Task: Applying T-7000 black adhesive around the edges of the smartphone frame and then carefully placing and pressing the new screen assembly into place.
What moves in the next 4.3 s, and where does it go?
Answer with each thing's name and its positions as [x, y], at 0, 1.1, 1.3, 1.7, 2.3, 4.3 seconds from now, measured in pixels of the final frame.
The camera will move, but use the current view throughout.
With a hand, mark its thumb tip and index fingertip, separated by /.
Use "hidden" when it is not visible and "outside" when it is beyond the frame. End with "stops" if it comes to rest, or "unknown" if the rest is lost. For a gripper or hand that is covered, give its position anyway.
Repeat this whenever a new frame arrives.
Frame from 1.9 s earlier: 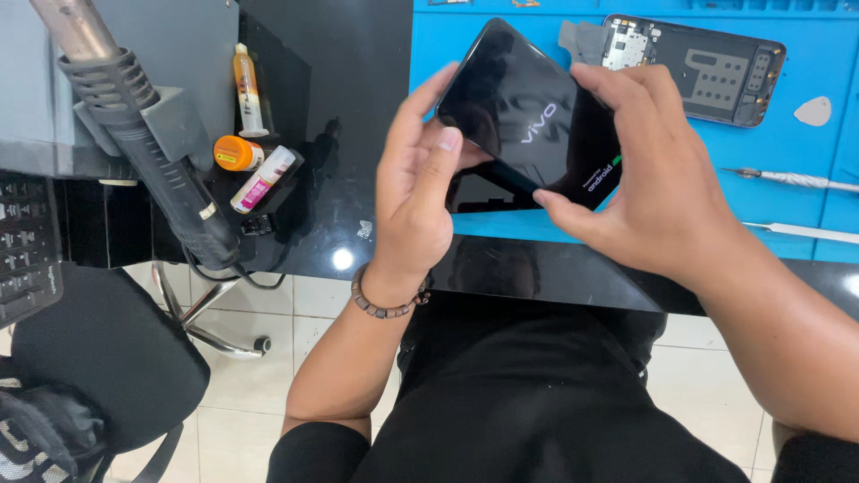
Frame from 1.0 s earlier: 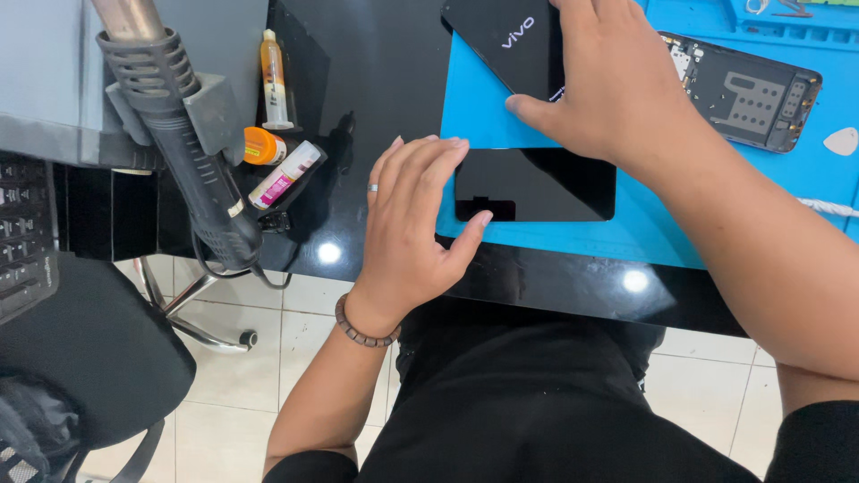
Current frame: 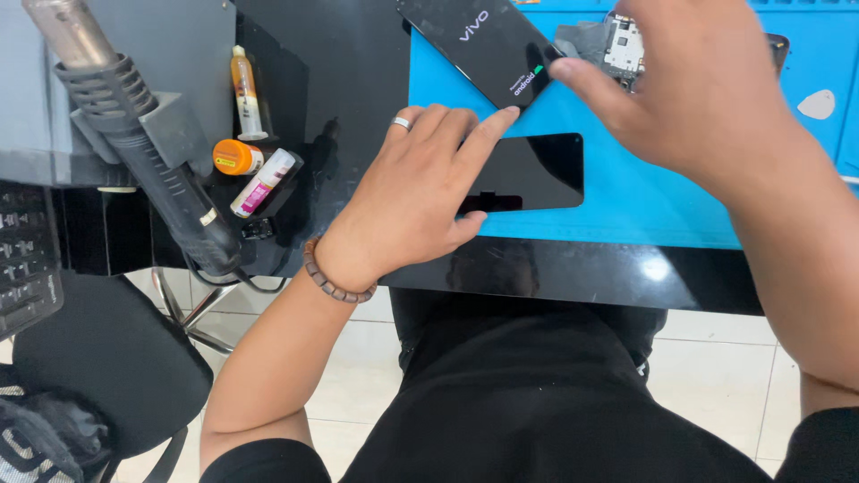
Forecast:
black screen panel with flex cable: [510, 172] [577, 141] [709, 206] [771, 229] [818, 216] hidden
left hand: [480, 209]/[511, 114] [609, 227]/[601, 124] [689, 263]/[726, 140] [724, 259]/outside [796, 227]/outside [606, 298]/[690, 154]

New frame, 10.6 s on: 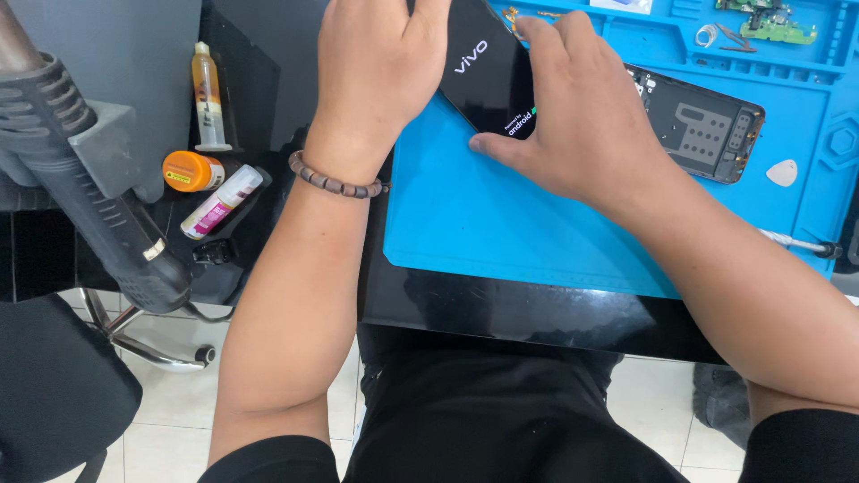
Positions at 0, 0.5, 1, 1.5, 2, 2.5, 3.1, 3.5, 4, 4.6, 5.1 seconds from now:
vivo smartphone showing boot logo: [472, 58] [484, 47] [635, 71] [643, 81] [609, 77] [600, 77] [611, 82] [607, 87] [604, 91] stops
left hand: outside outside/[407, 10] [518, 3]/[620, 39] [552, 34]/[646, 71] [540, 10]/[623, 40] [527, 14]/[600, 18] [561, 50]/[623, 29] [550, 49]/[622, 27] [547, 69]/[609, 14] [534, 63]/[616, 33] [530, 66]/[602, 18]
right hand: [476, 144]/[524, 18] [485, 137]/[527, 10] [562, 162]/[718, 38] [557, 178]/[717, 48] [577, 185]/[656, 68] [621, 158]/[634, 102] [625, 148]/[640, 107] [623, 147]/[635, 113] [612, 161]/[633, 116] [608, 164]/[630, 118] [608, 164]/[626, 131]

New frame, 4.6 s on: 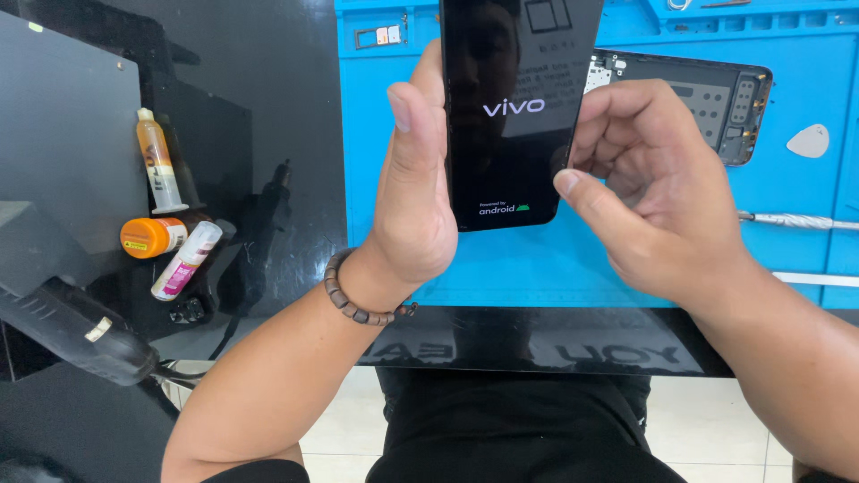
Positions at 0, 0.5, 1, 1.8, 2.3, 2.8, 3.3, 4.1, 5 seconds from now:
vivo smartphone showing boot logo: [514, 103] [514, 106] [510, 104] [516, 114] [510, 103] [503, 102] [492, 94] [449, 65] [459, 71]
left hand: [402, 96]/[520, 33] [401, 98]/[508, 17] [397, 93]/[511, 21] [407, 88]/[533, 23] [391, 81]/[524, 19] [380, 68]/[515, 16] [364, 58]/outside [305, 13]/outside [338, 23]/outside
right hand: [564, 174]/[581, 119] [564, 175]/[576, 135] [563, 172]/[574, 135] [580, 153]/[569, 138] [591, 139]/[565, 120] [584, 146]/[559, 121] [576, 154]/[557, 124] [458, 335]/[455, 309] [468, 315]/[444, 296]

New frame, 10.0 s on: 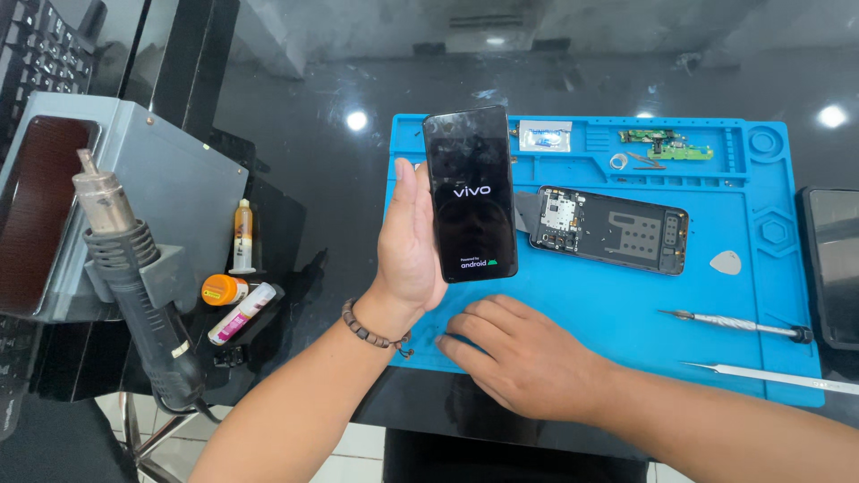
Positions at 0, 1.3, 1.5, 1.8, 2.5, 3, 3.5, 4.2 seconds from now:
vivo smartphone showing boot logo: [472, 193] [473, 191] [490, 192] [495, 193] [493, 194] [492, 195] [492, 197] [481, 201]
left hand: [401, 161]/[472, 136] [396, 163]/[483, 139] [414, 162]/[499, 141] [418, 164]/[501, 143] [418, 166]/[499, 146] [418, 166]/[501, 151] [416, 165]/[502, 147] [416, 165]/[495, 163]
right hand: [460, 355]/[443, 341] [462, 363]/[458, 355] [470, 358]/[466, 351] [476, 359]/[467, 352] [478, 368]/[468, 358] [470, 356]/[461, 350] [467, 353]/[470, 351] [467, 379]/[451, 366]

